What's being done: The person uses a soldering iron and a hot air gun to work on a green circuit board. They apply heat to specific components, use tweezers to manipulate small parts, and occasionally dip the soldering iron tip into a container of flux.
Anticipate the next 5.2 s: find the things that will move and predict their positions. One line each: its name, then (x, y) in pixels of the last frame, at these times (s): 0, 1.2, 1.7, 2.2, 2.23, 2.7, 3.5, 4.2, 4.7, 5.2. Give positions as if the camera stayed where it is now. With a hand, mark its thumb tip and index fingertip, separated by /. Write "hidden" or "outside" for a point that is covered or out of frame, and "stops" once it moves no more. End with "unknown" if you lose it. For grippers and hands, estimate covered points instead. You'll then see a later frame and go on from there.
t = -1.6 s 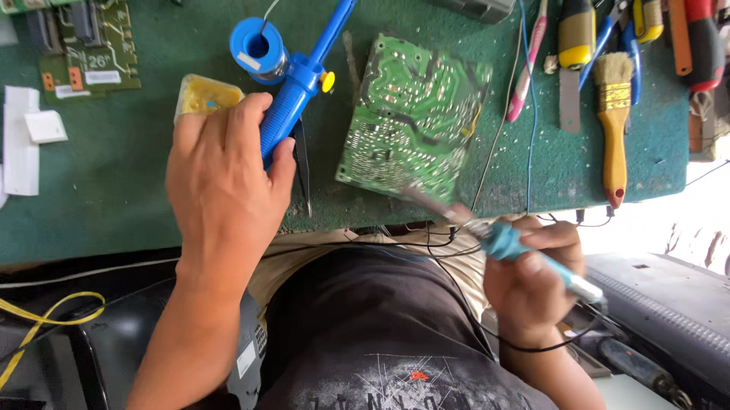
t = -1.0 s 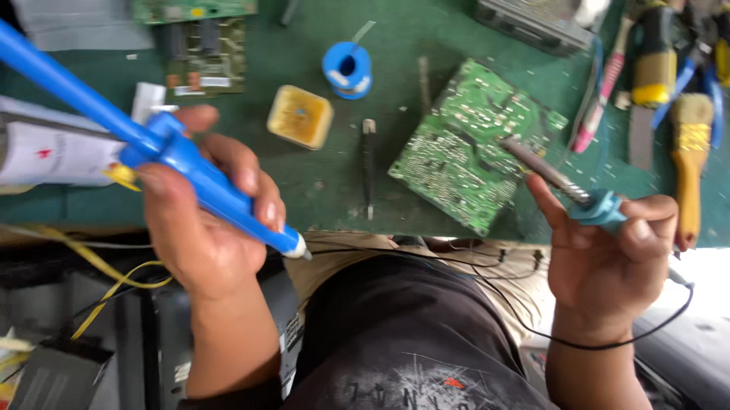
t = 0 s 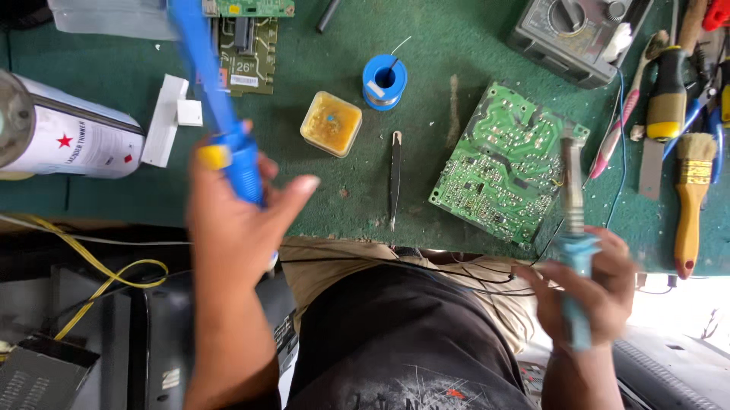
blue desoldering pump: (234, 150) (143, 157) (330, 124) (135, 91) (158, 81) (298, 90) stops
light blue soldering iron: (577, 248) (589, 252) (614, 263) hidden hidden hidden outside (727, 272) outside (723, 209)
large green circuit board: (510, 163) (519, 177) (521, 180) (526, 177) (526, 177) (526, 177) (526, 177) (526, 177) (526, 177) (559, 149)
square tub of yellow flux: (331, 123) (206, 151) (354, 132) (345, 125) (345, 125) (345, 125) (345, 125) (345, 125) (343, 123) (352, 121)
blue spool of solder wire: (384, 82) (384, 82) (384, 82) (384, 82) (384, 82) (384, 82) (406, 5) (408, 49) stops
left hand: (306, 178)/(244, 130) (236, 180)/(128, 130) (359, 162)/(293, 92) (143, 84)/(131, 68) (173, 88)/(154, 61) (321, 99)/(292, 59) outside (431, 58)/outside (366, 157)/(335, 79) (364, 151)/(340, 94)
right hand: (529, 276)/(550, 270) (525, 267)/(570, 280) (533, 275)/(591, 287) (609, 255)/(624, 256) unknown

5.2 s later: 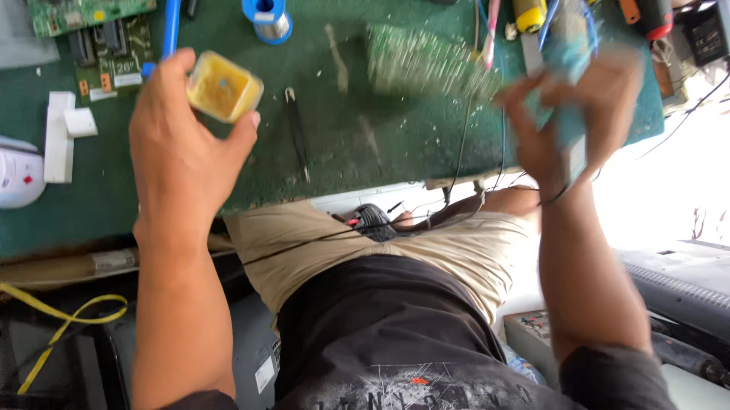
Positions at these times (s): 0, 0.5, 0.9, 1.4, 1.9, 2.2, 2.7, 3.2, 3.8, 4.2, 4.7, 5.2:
blue desoldering pump: (162, 68) (162, 68) (162, 68) (162, 68) (162, 68) (169, 76) (103, 139) (150, 66) (162, 25) (156, 3) (184, 29) (190, 36)
light blue soldering iron: (567, 63) (496, 138) (502, 145) (493, 158) (506, 151) (520, 142) (554, 156) (471, 179) (455, 168) (447, 169) (445, 169) (436, 175)
large green circuit board: (431, 66) (414, 99) (413, 100) (413, 102) (412, 97) (418, 97) (406, 100) (406, 100) (389, 102) stops
square tub of yellow flux: (224, 88) (247, 103) (249, 93) stops
left hand: (249, 116)/(190, 58) (264, 130)/(218, 73) (267, 120)/(221, 65) (192, 129)/(148, 94) (297, 143)/(278, 126) (187, 117)/(159, 92) (75, 141)/(120, 118) (86, 106)/(178, 13) (71, 40)/outside (87, 21)/outside (115, 38)/outside (125, 51)/outside
right hand: (518, 83)/(535, 117) (459, 166)/(493, 164) (455, 170)/(492, 173) (450, 181)/(486, 181) (461, 175)/(496, 174) (475, 168)/(512, 169) (572, 201)/(568, 173) (508, 202)/(499, 187) (469, 176)/(483, 170) (458, 180)/(472, 178) (457, 182)/(465, 173) (447, 189)/(455, 178)

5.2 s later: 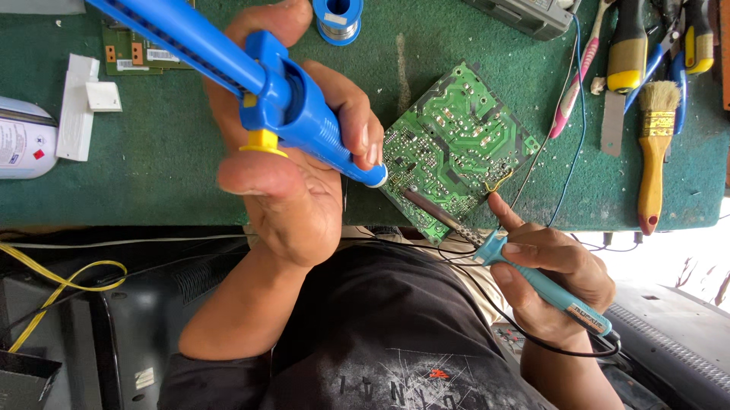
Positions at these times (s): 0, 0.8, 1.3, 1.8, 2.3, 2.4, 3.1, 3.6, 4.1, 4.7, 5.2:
blue desoldering pump: (279, 97) (321, 112) (333, 118) (349, 135) (230, 204) (224, 173) (421, 281) (338, 191) (381, 185) (378, 188) (384, 190)
light blue soldering iron: (492, 249) (490, 248) (491, 248) (492, 248) (575, 251) (621, 253) (587, 249) (525, 220) (559, 281) (526, 284) (521, 284)
large green circuit board: (456, 151) (463, 151) (467, 151) (473, 152) (463, 156) (463, 156) (463, 156) (462, 151) (461, 131) (456, 124) (453, 123)
left hand: (232, 188)/(306, 26) (300, 196)/(345, 42) (327, 192)/(354, 50) (356, 210)/(367, 66) (233, 337)/(241, 104) (293, 299)/(260, 113) (439, 337)/(425, 255) (368, 199)/(352, 170) (412, 212)/(389, 167) stops
right hand: (501, 268)/(513, 261) (498, 268)/(508, 260) (497, 268)/(508, 260) (498, 266)/(507, 260) (589, 279)/(599, 270) (645, 294)/(650, 272) (620, 304)/(615, 271) (460, 241)/(517, 238) (558, 308)/(585, 299) (528, 303)/(543, 295) (522, 302)/(537, 293)

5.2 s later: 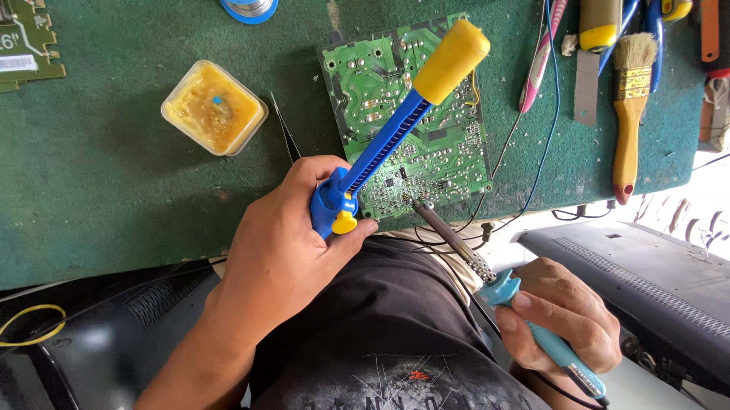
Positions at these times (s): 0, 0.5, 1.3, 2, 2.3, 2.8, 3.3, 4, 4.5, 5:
blue desoldering pump: (336, 205) (336, 206) (293, 196) (234, 222) (246, 210) (244, 197) (259, 194) (262, 199) (276, 130) (283, 167)
light blue soldering iron: (500, 289) (498, 293) (546, 260) (553, 103) (576, 218) (597, 190) (532, 232) (498, 242) (502, 249) (495, 231)
large green circuit board: (406, 121) (406, 122) (408, 121) (391, 148) (387, 179) (391, 176) (401, 199) (404, 196) (412, 197) (404, 198)
black tweezers: (289, 137) (289, 137) (289, 137) (289, 137) (289, 137) (289, 137) (289, 137) (289, 137) (310, 104) (322, 110)
left hand: (369, 227)/(343, 178) (369, 227)/(343, 179) (330, 203)/(298, 166) (283, 223)/(250, 183) (290, 222)/(265, 172) (294, 205)/(266, 157) (308, 207)/(280, 154) (305, 199)/(269, 150) (291, 161)/(264, 102) (319, 193)/(285, 135)
right hand: (503, 309)/(518, 300) (499, 310)/(515, 303) (570, 284)/(583, 275) (592, 119)/(599, 116) (618, 223)/(617, 229) (627, 204)/(645, 201) (557, 253)/(569, 237) (521, 262)/(527, 250) (527, 267)/(537, 256) (517, 252)/(522, 235)

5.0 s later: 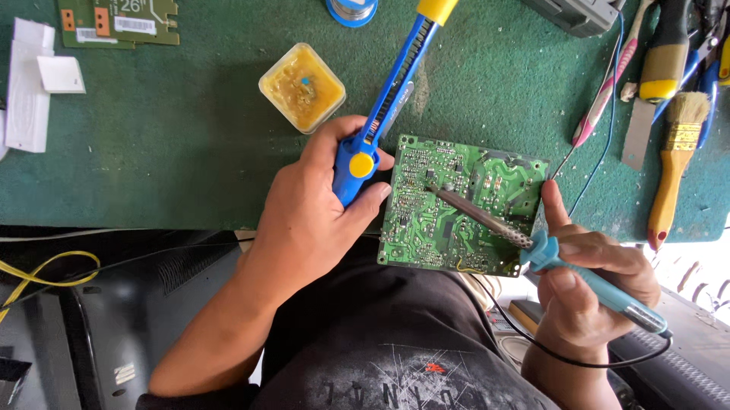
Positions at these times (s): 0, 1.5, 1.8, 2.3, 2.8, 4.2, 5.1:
blue desoldering pump: (358, 159) (360, 161) (305, 137) (232, 158) (354, 187) (383, 263) (470, 311)
light blue soldering iron: (541, 252) (519, 251) (519, 251) (521, 252) (521, 253) (571, 253) (622, 284)
large green circuit board: (462, 206) (461, 205) (463, 205) (468, 209) (472, 213) (481, 219) (478, 219)
left hand: (384, 189)/(367, 131) (384, 190)/(368, 133) (343, 166)/(337, 105) (146, 329)/(263, 58) (322, 361)/(363, 96) outside/(370, 152) (487, 403)/(449, 300)
right hand: (561, 274)/(567, 259) (538, 275)/(546, 262) (539, 274)/(547, 261) (538, 272)/(546, 257) (538, 270)/(542, 257) (593, 274)/(595, 263) (679, 345)/(659, 305)

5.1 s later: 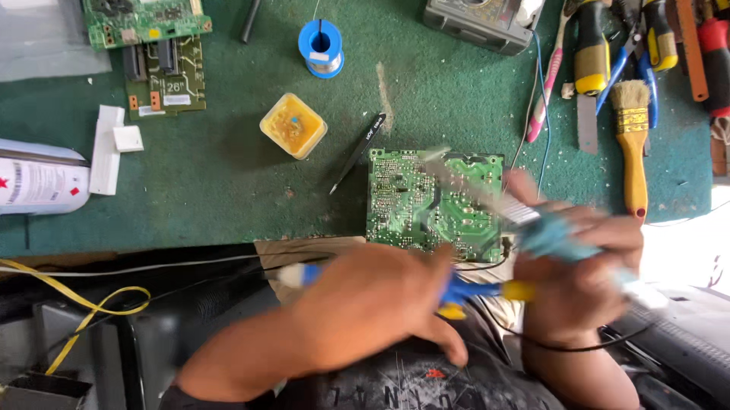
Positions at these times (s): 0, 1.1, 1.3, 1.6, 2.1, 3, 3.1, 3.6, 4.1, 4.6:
blue desoldering pump: (439, 285) (233, 113) (238, 111) (245, 106) (267, 109) (318, 132) (335, 140) (381, 259) (443, 284) (306, 190)
light blue soldering iron: (545, 233) (482, 235) (482, 235) (481, 235) (482, 235) (484, 232) (485, 233) (634, 227) (538, 237) (500, 233)
left hand: (462, 365)/(421, 277) (188, 168)/(262, 65) (196, 164)/(272, 60) (209, 156)/(281, 59) (247, 154)/(297, 63) (327, 183)/(337, 91) (343, 186)/(352, 103) (411, 311)/(386, 238) (458, 358)/(424, 273) (338, 200)/(306, 174)
right hand: (591, 273)/(582, 248) (498, 252)/(504, 238) (498, 252)/(505, 238) (498, 249)/(505, 240) (499, 248)/(505, 238) (498, 245)/(502, 235) (502, 244)/(507, 235) (689, 254)/(661, 243) (594, 270)/(576, 253) (517, 250)/(523, 239)

